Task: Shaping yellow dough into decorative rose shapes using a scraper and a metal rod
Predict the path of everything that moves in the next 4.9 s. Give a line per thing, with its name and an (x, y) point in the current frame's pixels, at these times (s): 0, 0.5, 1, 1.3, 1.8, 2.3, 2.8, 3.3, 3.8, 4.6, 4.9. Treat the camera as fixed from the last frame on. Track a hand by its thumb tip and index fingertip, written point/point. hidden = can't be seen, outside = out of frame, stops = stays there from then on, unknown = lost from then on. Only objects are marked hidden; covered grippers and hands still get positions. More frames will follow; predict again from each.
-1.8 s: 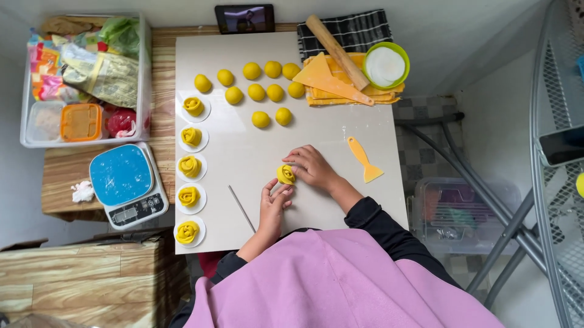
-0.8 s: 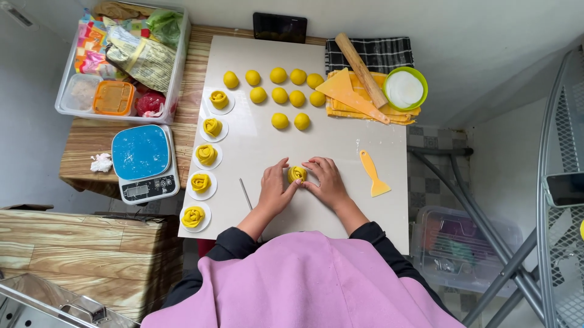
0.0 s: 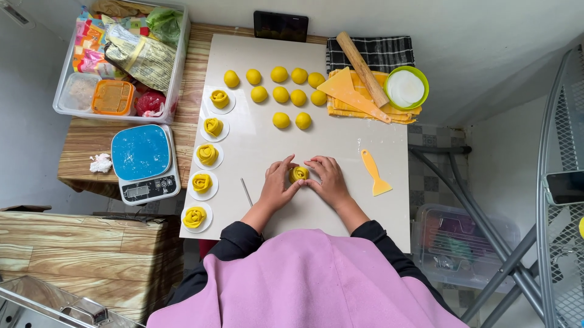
yellow dough rose: (299, 173) (298, 173) (299, 175) (297, 176) (297, 176) (297, 176) (295, 176) (293, 176) (296, 180) (266, 195) (274, 198)
round white paper liner: hidden hidden hidden hidden (399, 87) (411, 77) (262, 179) (242, 198) (241, 195) (262, 199) (271, 200)
left hand: (302, 181)/(294, 156) (296, 178)/(286, 154) (289, 178)/(280, 159) (255, 201)/(249, 184) (242, 206)/(234, 190) (237, 204)/(232, 191) (261, 178)/(264, 167) (236, 196)/(238, 188) (235, 192)/(238, 185) (255, 191)/(265, 184) (264, 191)/(272, 185)
right hand: (302, 183)/(305, 164) (301, 183)/(297, 164) (306, 183)/(303, 165) (367, 123)/(370, 116) (401, 95)/(404, 91) (413, 87)/(415, 88) (271, 196)/(270, 193) (292, 190)/(289, 158) (294, 190)/(298, 168) (263, 207)/(258, 178) (271, 212)/(265, 184)

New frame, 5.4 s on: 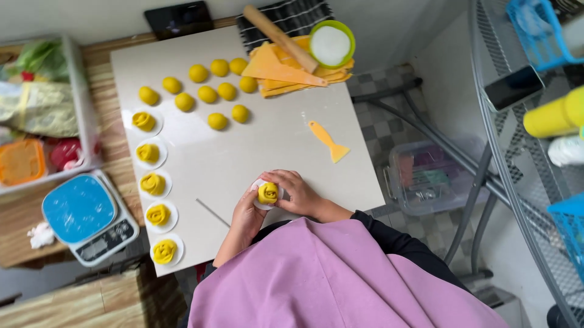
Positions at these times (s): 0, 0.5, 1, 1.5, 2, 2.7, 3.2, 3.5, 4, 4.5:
yellow dough rose: (268, 192) (272, 189) (236, 185) (225, 183) (177, 150) (175, 132) stops
round white paper liner: (266, 194) (270, 191) (239, 186) (228, 184) (182, 150) (176, 134) stops
yellow dough ball: (184, 102) (184, 102) (184, 102) (184, 102) (184, 102) (172, 102) (191, 95) (291, 96) (295, 118) (301, 117)
left hand: (256, 187)/(264, 178) (259, 184)/(267, 174) (219, 193)/(212, 180) (212, 234)/(199, 220) (222, 232)/(207, 217) stops
right hand: (269, 204)/(264, 174) (283, 197)/(283, 172) (249, 183)/(239, 169) (244, 222)/(232, 200) (187, 187)/(184, 162) (179, 111)/(166, 113) (177, 99)/(168, 88) (275, 103)/(275, 87) (273, 123)/(274, 104) (174, 179)/(175, 150)

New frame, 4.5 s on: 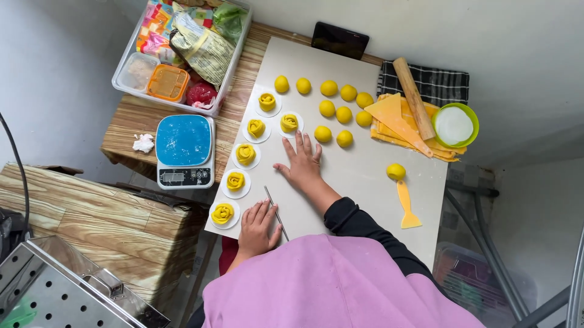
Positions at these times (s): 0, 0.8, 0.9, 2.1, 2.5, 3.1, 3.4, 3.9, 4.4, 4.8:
yellow dough rose: (289, 122) (294, 110) (294, 110) (298, 115) stops
round white paper liner: (289, 124) (294, 112) (294, 112) (298, 117) stops
yellow dough ball: (395, 171) (395, 171) (395, 171) (395, 171) (405, 171) (435, 169) (426, 161) (405, 157) (385, 178) (432, 174)
thin metal rod: (276, 213) (276, 213) (276, 213) (302, 181) stops
left hand: (280, 226)/(276, 206) (281, 226)/(277, 206) (281, 226)/(277, 206) (319, 205)/(314, 180) stops
right hand: (273, 163)/(285, 140) (274, 149)/(289, 128) (276, 151)/(289, 130) (380, 194)/(384, 185) (404, 173)/(409, 164) (431, 172)/(441, 164) (426, 166)/(435, 156) (400, 160)/(409, 149) (380, 186)/(385, 170) (427, 181)/(439, 169)

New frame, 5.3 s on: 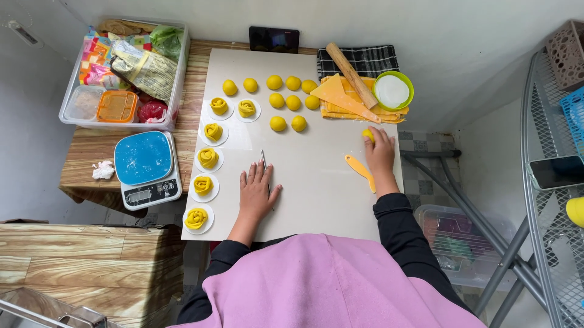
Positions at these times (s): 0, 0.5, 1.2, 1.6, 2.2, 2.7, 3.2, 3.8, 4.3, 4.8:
yellow dough ball: (369, 136) (363, 145) (371, 133) (366, 133) (355, 143) (345, 153) (348, 153) (352, 153) (357, 132) (357, 150)
small yellow-orange plastic scraper: (363, 172) (363, 172) (363, 172) (363, 172) (363, 172) (335, 195) (330, 193) stops
right hand: (366, 136)/(370, 127) (360, 149)/(365, 138) (368, 135)/(371, 126) (356, 130)/(365, 132) (356, 130)/(364, 130) (338, 151)/(342, 144) (338, 141)/(340, 140) (341, 146)/(348, 149) (349, 125)/(359, 128) (354, 148)/(355, 143)

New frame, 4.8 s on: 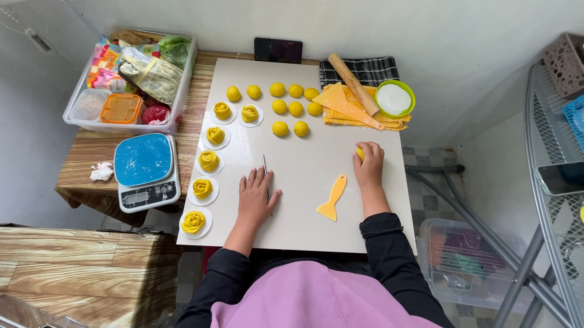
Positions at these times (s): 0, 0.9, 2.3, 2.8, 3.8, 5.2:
yellow dough ball: (360, 153) (361, 140) hidden (366, 164) (362, 156) (360, 157)
right hand: (357, 152)/(358, 147) (348, 133)/(358, 139) (343, 130)/(354, 142) (357, 155)/(363, 165) (354, 152)/(357, 151) (351, 151)/(356, 156)

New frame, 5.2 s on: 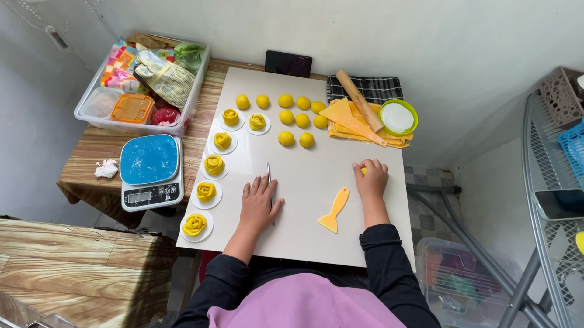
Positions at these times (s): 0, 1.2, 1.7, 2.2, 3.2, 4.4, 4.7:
yellow dough ball: (364, 170) hidden (377, 184) (366, 177) (373, 178) (371, 169) (371, 167)
right hand: (356, 164)/(360, 169) (362, 142)/(367, 154) (370, 177)/(372, 181) (354, 170)/(366, 173) (365, 170)/(370, 177) (354, 141)/(360, 150) (362, 163)/(369, 164)

